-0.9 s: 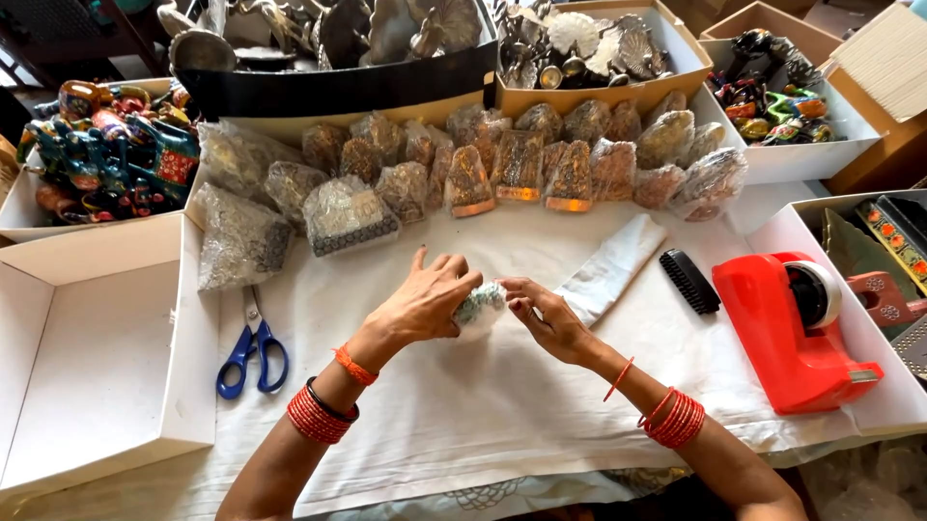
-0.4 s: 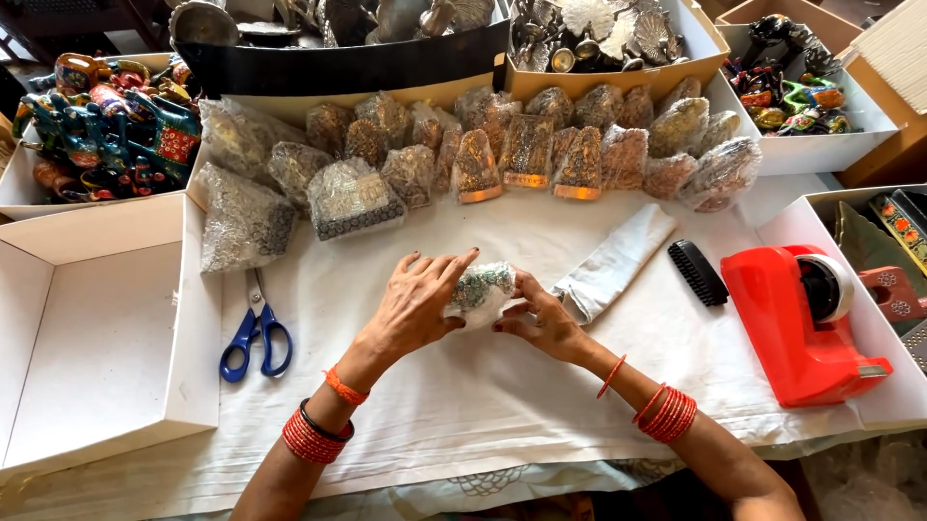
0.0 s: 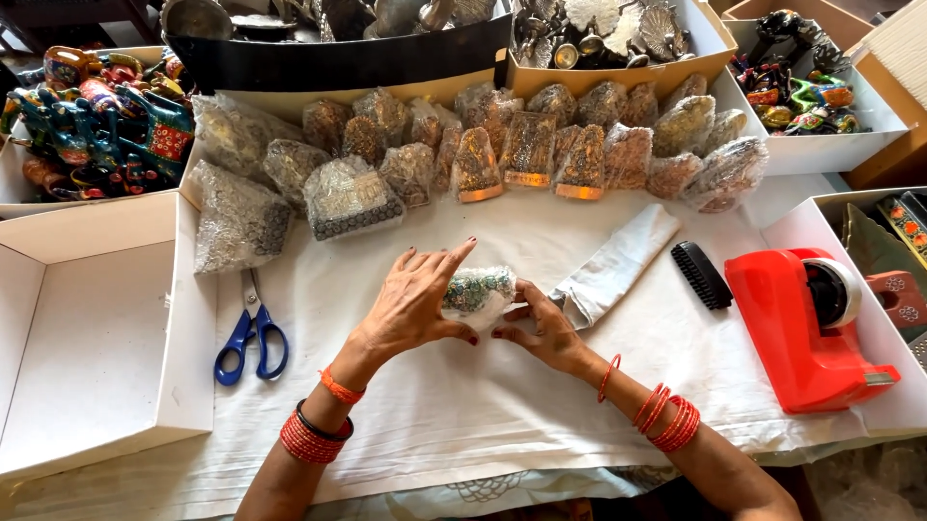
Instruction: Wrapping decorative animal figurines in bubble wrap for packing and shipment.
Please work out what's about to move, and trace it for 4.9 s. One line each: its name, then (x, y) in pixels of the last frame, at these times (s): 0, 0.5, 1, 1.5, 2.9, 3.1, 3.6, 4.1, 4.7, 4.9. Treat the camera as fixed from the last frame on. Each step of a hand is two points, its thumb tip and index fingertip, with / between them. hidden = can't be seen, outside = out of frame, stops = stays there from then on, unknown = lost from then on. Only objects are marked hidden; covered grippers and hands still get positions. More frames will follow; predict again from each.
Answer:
bubble-wrapped green patterned figurine: (477, 297) (464, 296) (450, 298) (459, 291) (504, 282) (506, 284) (505, 283) (502, 285) (511, 294) (510, 292)
left hand: (479, 346)/(467, 235) (453, 328)/(452, 246) (468, 369)/(452, 322) (470, 365)/(446, 304) (492, 308)/(480, 269) (490, 314)/(480, 271) (490, 313)/(481, 271) (491, 311)/(475, 257) (502, 319)/(481, 264) (502, 317)/(481, 263)
right hand: (497, 335)/(501, 285) (501, 331)/(499, 281) (493, 338)/(485, 297) (487, 388)/(475, 320) (552, 287)/(544, 245) (561, 294)/(554, 244) (526, 338)/(525, 292) (519, 315)/(516, 299) (528, 297)/(524, 308) (527, 297)/(518, 308)

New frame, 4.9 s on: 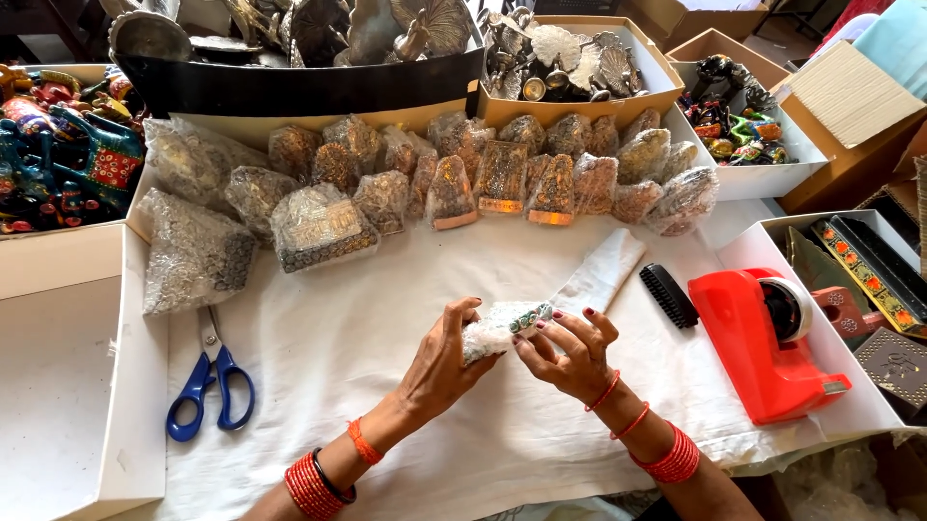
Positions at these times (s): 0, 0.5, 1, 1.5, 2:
bubble-wrapped green patterned figurine: (505, 327) (502, 318) (500, 312) (504, 315) (462, 296)
left hand: (497, 353)/(476, 298) (498, 344)/(477, 308) (493, 347)/(493, 323) (494, 350)/(501, 321) (450, 320)/(442, 293)
right hand: (522, 331)/(515, 344) (524, 320)/(508, 326) (509, 331)/(502, 325) (522, 350)/(516, 337) (502, 337)/(508, 289)

